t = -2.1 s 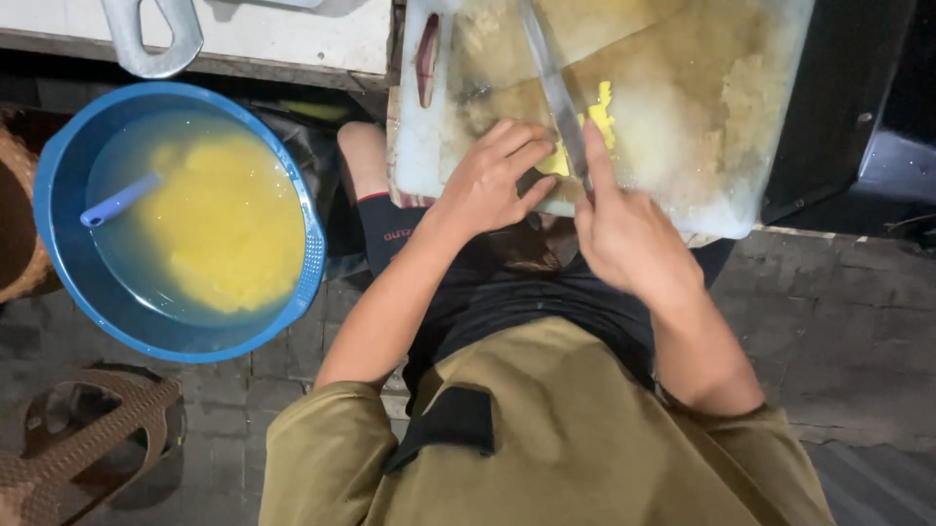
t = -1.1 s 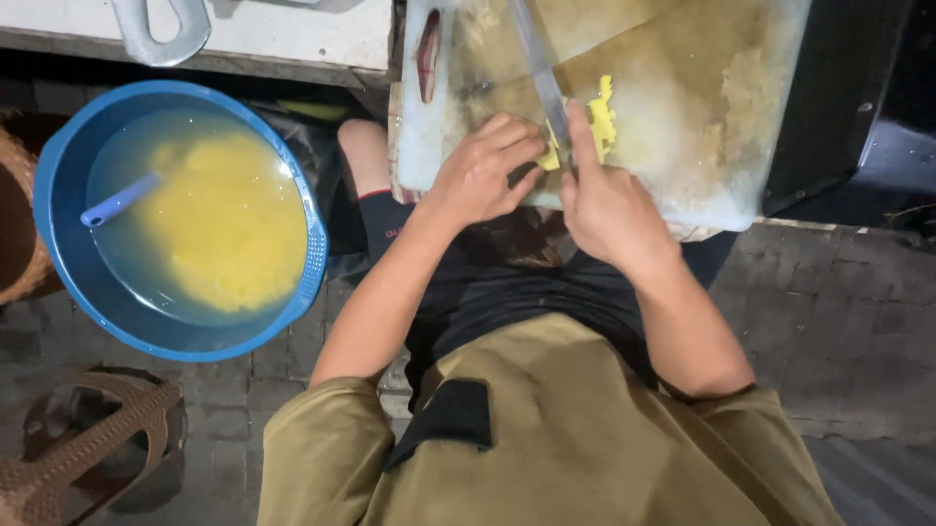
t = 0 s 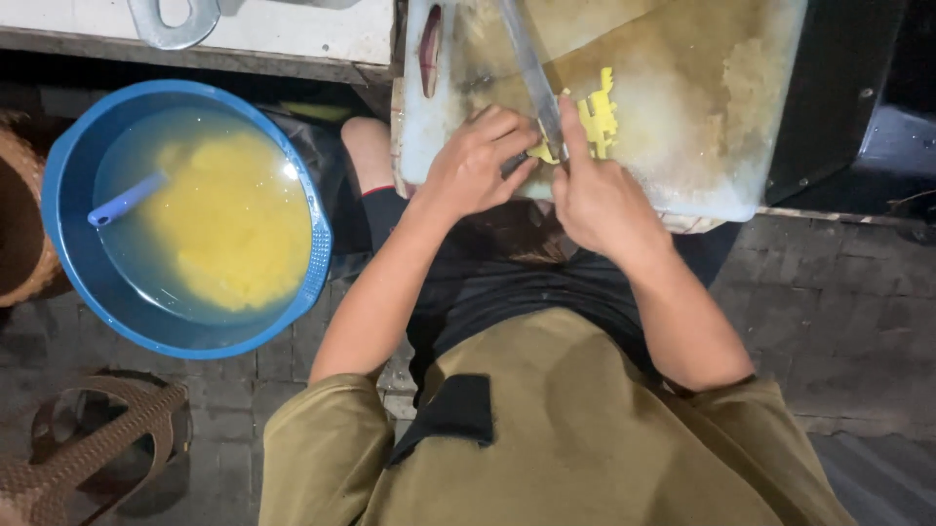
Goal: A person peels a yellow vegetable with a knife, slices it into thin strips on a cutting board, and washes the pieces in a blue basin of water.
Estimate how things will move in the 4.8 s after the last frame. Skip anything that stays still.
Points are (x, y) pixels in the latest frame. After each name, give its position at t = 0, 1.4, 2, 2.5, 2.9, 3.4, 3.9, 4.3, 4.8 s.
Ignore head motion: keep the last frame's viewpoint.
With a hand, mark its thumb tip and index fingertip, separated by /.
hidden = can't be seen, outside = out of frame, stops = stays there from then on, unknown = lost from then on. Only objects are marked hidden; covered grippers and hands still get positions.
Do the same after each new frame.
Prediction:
kitchen knife with brown handle: (541, 91) (528, 107) (583, 130) (695, 201) (632, 162) (592, 150) (552, 159) (288, 259) (469, 262)
yellow potato strips and cubes: (582, 129) (580, 120) (596, 120) (596, 120) (632, 124) (590, 102) (545, 78) (249, 226) hidden
left hand: (536, 157)/(536, 145) (531, 152)/(531, 146) (599, 177)/(648, 150) (574, 81)/(537, 15) (668, 121)/(616, 50) (625, 91)/(619, 55) (552, 79)/(549, 37) (220, 216)/(199, 189) (137, 210)/(166, 181)
right hand: (557, 168)/(562, 99) (546, 194)/(550, 130) (631, 220)/(675, 177) (724, 275)/(730, 227) (645, 227)/(650, 192) (600, 215)/(611, 183) (541, 227)/(567, 175) (363, 319)/(323, 280) (525, 309)/(496, 269)

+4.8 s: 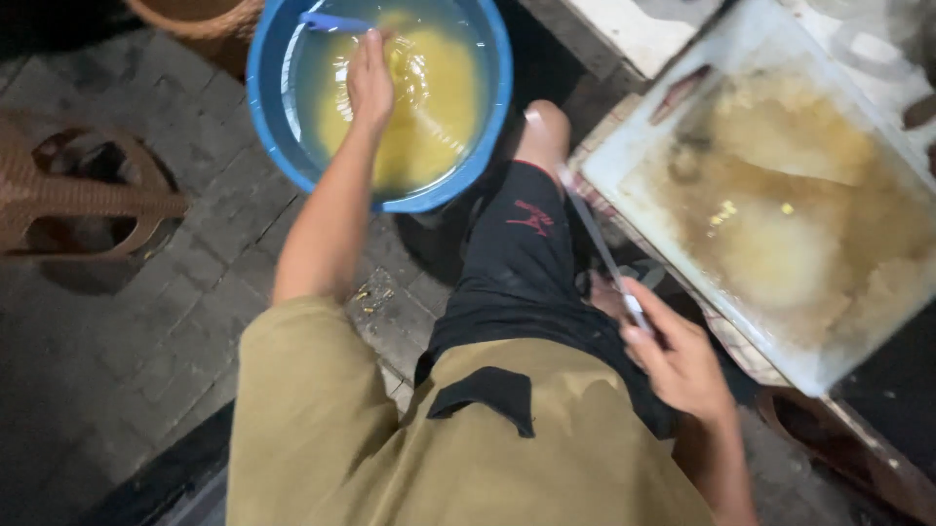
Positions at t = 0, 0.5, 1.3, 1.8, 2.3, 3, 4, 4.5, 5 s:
kitchen knife with brown handle: (608, 263) (792, 310) (695, 285) (499, 232) (740, 251) (730, 265) (831, 292) (787, 265) (773, 237)
peeled yellow potato wedge: hidden hidden hidden hidden hidden (401, 53) (771, 252) stops
left hand: (367, 34)/(393, 32) (319, 4)/outside (787, 198)/(790, 143) (369, 10)/(388, 27) (424, 53)/(434, 26) (387, 57)/(372, 71) (755, 242)/(762, 249) (761, 265)/(765, 246) (756, 259)/(759, 242)
right hand: (630, 331)/(627, 284) (785, 375)/(798, 337) (692, 324)/(703, 287) (543, 298)/(533, 257) (725, 330)/(752, 287) (709, 338)/(738, 296) (804, 363)/(836, 327) (771, 349)/(790, 309) (757, 321)/(774, 283)

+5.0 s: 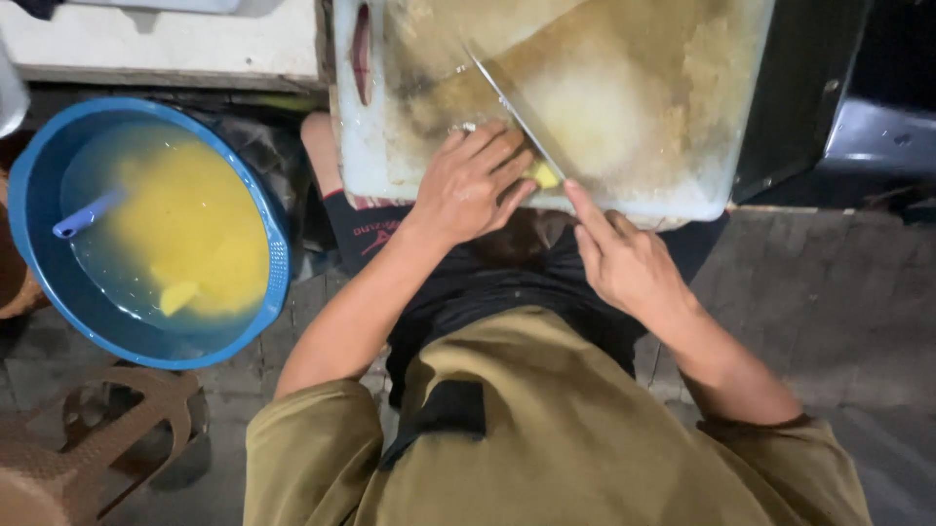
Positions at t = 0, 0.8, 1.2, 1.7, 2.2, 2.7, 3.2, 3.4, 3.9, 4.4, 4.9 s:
kitchen knife with brown handle: (535, 146) (522, 138) (504, 115) (517, 143) (503, 136) (499, 131) (506, 156) (499, 142) (623, 160) (578, 163) (566, 150)
left hand: (535, 180)/(528, 160) (529, 181)/(526, 162) (525, 188)/(519, 175) (522, 177)/(520, 165) (513, 173)/(517, 167) (510, 171)/(524, 163) (506, 167)/(514, 166) (508, 168)/(514, 168) (526, 173)/(545, 141) (539, 179)/(532, 160) (537, 176)/(530, 162)
right hand: (580, 232)/(566, 190) (574, 233)/(561, 181) (552, 201)/(529, 145) (565, 236)/(553, 181) (555, 216)/(526, 148) (549, 224)/(532, 166) (555, 243)/(539, 178) (544, 235)/(528, 179) (639, 242)/(656, 176) (594, 255)/(594, 200) (583, 251)/(587, 194)

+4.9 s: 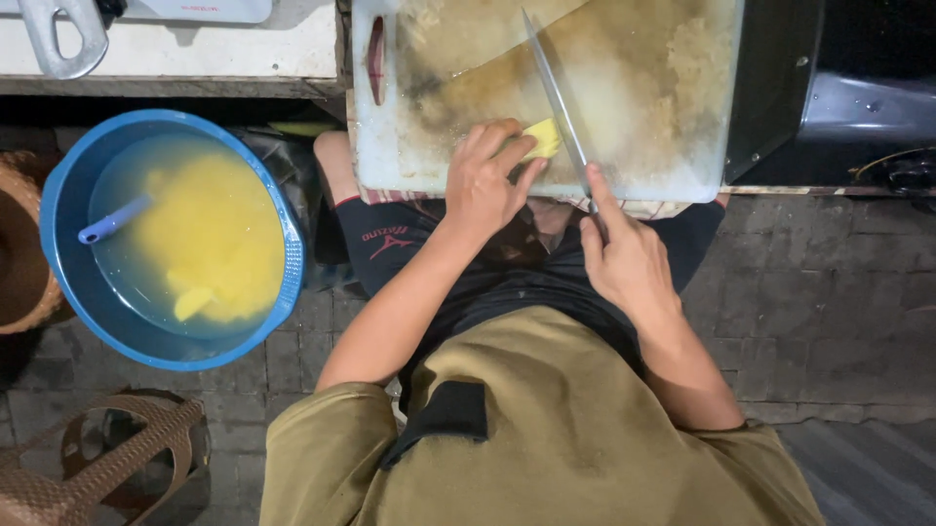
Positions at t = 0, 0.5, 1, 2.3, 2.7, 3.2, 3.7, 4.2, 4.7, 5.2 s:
kitchen knife with brown handle: (567, 129) (559, 120) (540, 102) (527, 91) (527, 107) (524, 109) (526, 120) (513, 108) (505, 100) (494, 96)
peeled yellow potato wedge: (538, 139) (540, 142) (546, 143) (542, 146) (541, 143) (539, 138) (526, 144) (519, 145) (520, 146) (529, 139)
left hand: (542, 159)/(534, 145) (541, 163)/(542, 146) (541, 158)/(544, 147) (530, 162)/(535, 144) (534, 162)/(537, 143) (532, 156)/(526, 135) (520, 161)/(512, 134) (516, 160)/(508, 136) (513, 163)/(510, 140) (500, 157)/(503, 152)
right hand: (589, 223)/(590, 168) (588, 204)/(580, 143) (568, 189)/(562, 132) (552, 169)/(546, 101) (555, 199)/(552, 137) (550, 204)/(555, 138) (549, 199)/(552, 129) (541, 188)/(536, 119) (526, 173)/(522, 107) (518, 175)/(514, 105)

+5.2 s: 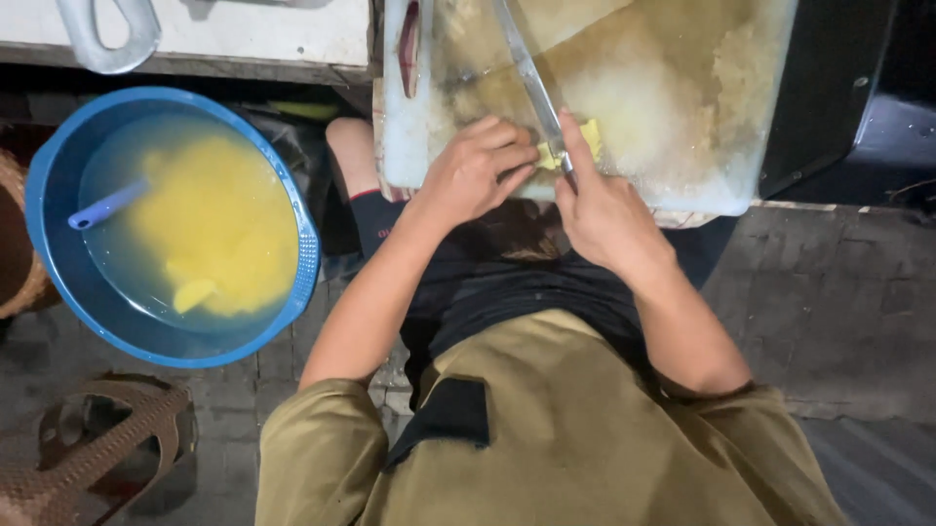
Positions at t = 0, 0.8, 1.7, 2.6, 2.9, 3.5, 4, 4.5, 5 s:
kitchen knife with brown handle: (541, 102) (535, 117) (517, 104) (581, 139) (591, 186) (640, 204) (580, 173) (403, 228) (379, 280)
peeled yellow potato wedge: (566, 146) (570, 145) (572, 146) (585, 145) (585, 145) (595, 138) (460, 142) (322, 147) hidden
left hand: (536, 165)/(540, 159) (529, 162)/(526, 151) (526, 160)/(520, 157) (557, 186)/(576, 154) (625, 188)/(627, 193) (611, 138)/(579, 85) (597, 105)/(581, 67) (332, 155)/(276, 133) (92, 245)/(162, 194)
right hand: (560, 187)/(560, 113) (556, 206)/(554, 135) (541, 194)/(537, 118) (618, 230)/(650, 191) (637, 266)/(673, 229) (658, 274)/(665, 222) (581, 234)/(598, 197) (438, 287)/(414, 229) (451, 321)/(419, 287)

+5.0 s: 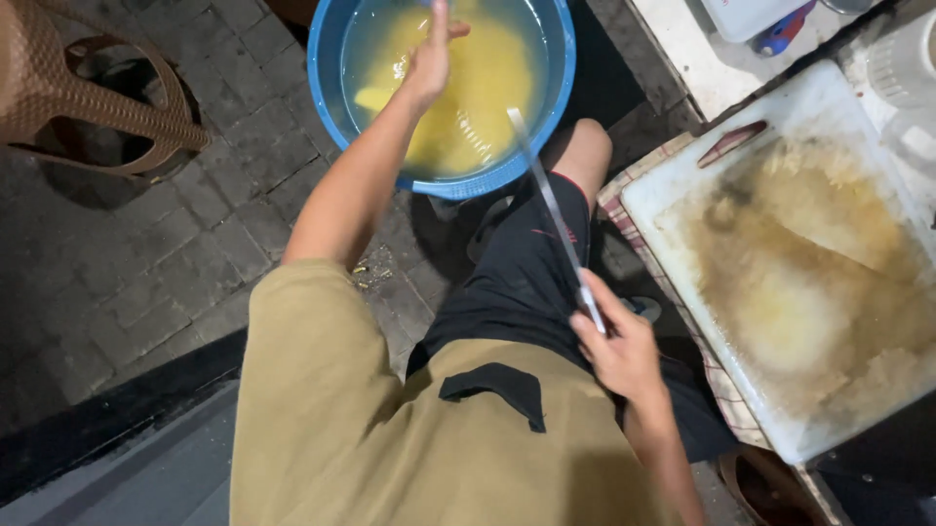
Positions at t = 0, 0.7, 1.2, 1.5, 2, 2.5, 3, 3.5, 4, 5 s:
kitchen knife with brown handle: (565, 241) (646, 265) (727, 301) (735, 315) (792, 364) (811, 366) (788, 337) (788, 314) (853, 295) (847, 288)
peeled yellow potato wedge: (374, 99) (374, 99) (381, 82) (386, 71) (546, 176) (756, 314) (774, 299) (778, 306) (774, 298) (765, 294)
left hand: (432, 4)/(471, 27) (400, 28)/(391, 37) (396, 115)/(381, 89) (386, 89)/(370, 67) (508, 26)/(516, 22) (751, 314)/(753, 310) (766, 312)/(774, 307) (777, 311)/(781, 305) (767, 305)/(767, 302) (759, 282)/(759, 290)
right hand: (579, 319)/(583, 275) (631, 345)/(655, 308) (686, 365)/(729, 339) (691, 375)/(736, 353) (749, 402)/(776, 396) (766, 418)/(804, 399) (743, 401)/(781, 371) (745, 386)/(775, 352) (828, 358)/(845, 312) (814, 355)/(838, 310)

